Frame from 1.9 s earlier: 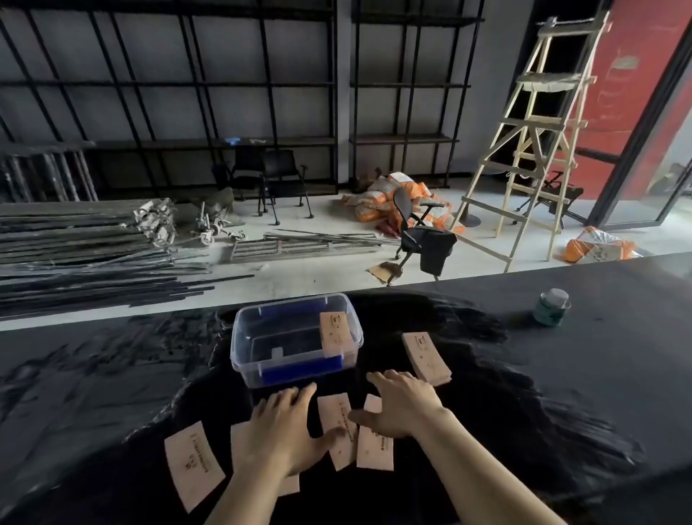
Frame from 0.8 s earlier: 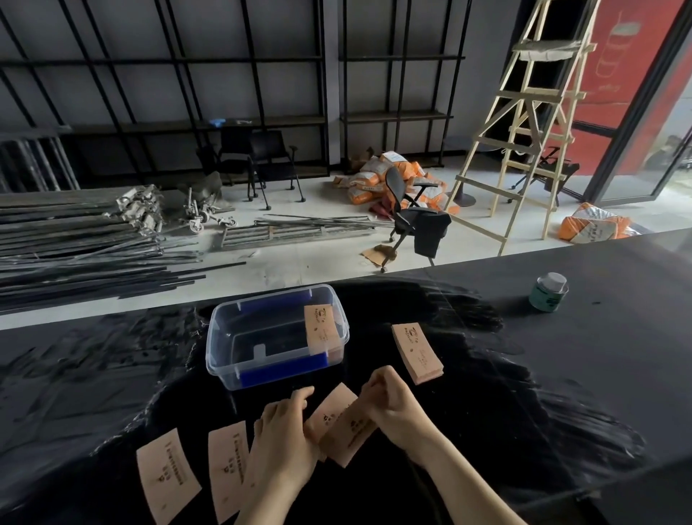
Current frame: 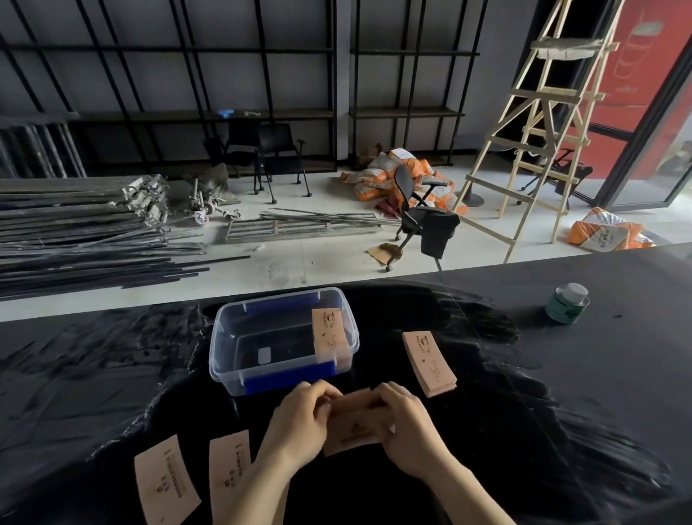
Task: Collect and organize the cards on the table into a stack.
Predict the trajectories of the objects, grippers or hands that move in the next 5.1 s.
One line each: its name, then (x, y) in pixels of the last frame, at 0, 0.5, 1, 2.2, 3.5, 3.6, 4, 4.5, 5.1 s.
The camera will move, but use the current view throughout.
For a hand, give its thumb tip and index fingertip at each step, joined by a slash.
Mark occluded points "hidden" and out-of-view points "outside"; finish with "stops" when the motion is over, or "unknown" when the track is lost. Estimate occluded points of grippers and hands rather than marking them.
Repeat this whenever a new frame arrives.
pink printed card: (353, 429) (332, 416) (324, 426) (305, 425) (296, 428) (297, 428) (307, 424) (318, 416) (429, 333)
pink printed card: (165, 483) (165, 483) (165, 483) (165, 483) (271, 408) (272, 407) hidden hidden hidden
left hand: (332, 403)/(344, 397) (302, 439)/(277, 407) (306, 408)/(319, 386) (276, 409)/(301, 392) (239, 415)/(275, 390) (240, 415)/(279, 387) (282, 411)/(296, 381) (313, 427)/(313, 406) (425, 352)/(418, 351)
right hand: (378, 424)/(367, 410) (360, 412)/(349, 395) (349, 415)/(336, 399) (332, 415)/(318, 388) (328, 420)/(316, 407) (328, 420)/(315, 408) (318, 421)/(306, 397) (343, 413)/(332, 401) (432, 349)/(431, 337)

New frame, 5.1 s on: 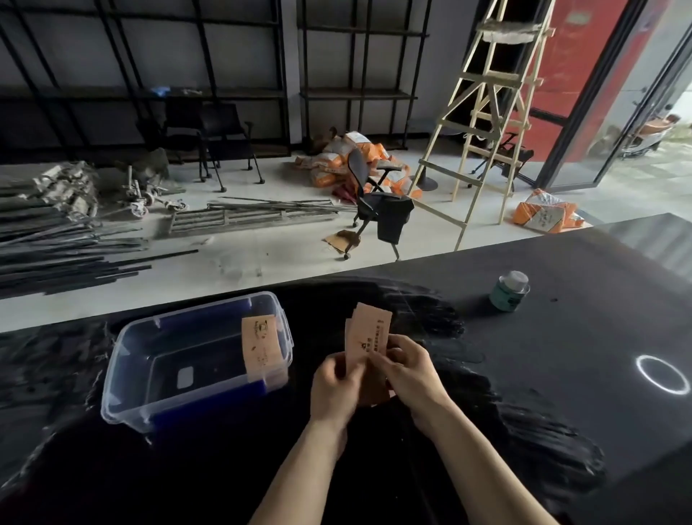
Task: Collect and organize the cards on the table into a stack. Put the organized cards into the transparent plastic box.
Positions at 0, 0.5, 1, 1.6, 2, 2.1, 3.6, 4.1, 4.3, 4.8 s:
pink printed card: (368, 340) (373, 351) (367, 358) (266, 419) (254, 439) (261, 434) (266, 434) (218, 475) (213, 470) (221, 464)
left hand: (365, 361)/(358, 358) (366, 350)/(333, 355) (367, 378)/(351, 363) (259, 460)/(253, 417) (205, 410)/(254, 403) (226, 409)/(258, 398) (240, 492)/(242, 439) (207, 496)/(219, 439) (210, 500)/(217, 440) (166, 446)/(182, 430)
right hand: (372, 356)/(371, 342) (377, 355)/(372, 352) (371, 374)/(373, 348) (281, 449)/(277, 401) (293, 392)/(260, 394) (311, 389)/(263, 396) (324, 382)/(276, 398) (252, 406)/(239, 420) (253, 415)/(246, 431) (259, 405)/(243, 433)

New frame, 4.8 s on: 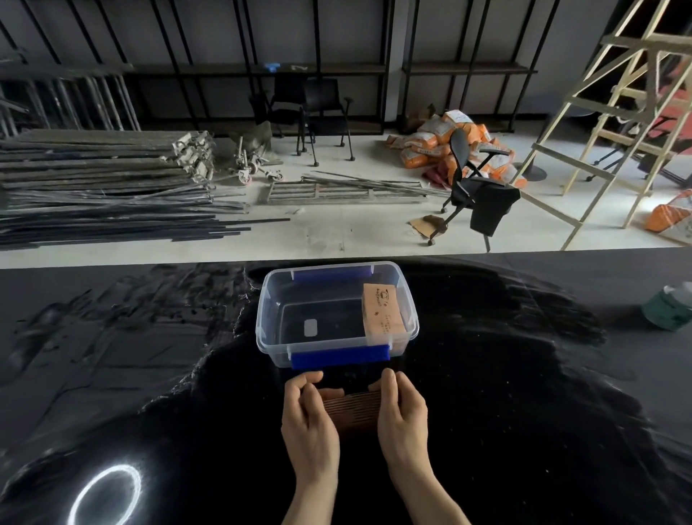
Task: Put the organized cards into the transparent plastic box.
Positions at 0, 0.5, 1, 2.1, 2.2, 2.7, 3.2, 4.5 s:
pink printed card: (353, 411) (353, 410) (357, 413) (351, 381) (342, 361) (326, 317) (358, 352) (374, 360)
transparent plastic box with blue latches: (336, 314) (336, 314) (336, 314) (336, 314) (336, 314) (338, 320) (348, 354) (347, 357)
left hand: (307, 383)/(321, 373) (304, 384)/(323, 375) (357, 437)/(365, 377) (342, 372)/(342, 360) (334, 354)/(336, 345) (317, 305)/(320, 312) (355, 344)/(335, 338) (371, 364)/(364, 358)
right hand: (389, 367)/(372, 390) (399, 367)/(373, 394) (405, 368)/(374, 395) (357, 369)/(357, 348) (366, 343)/(368, 326) (384, 355)/(379, 338) (404, 424)/(400, 406) (395, 351)/(405, 326)

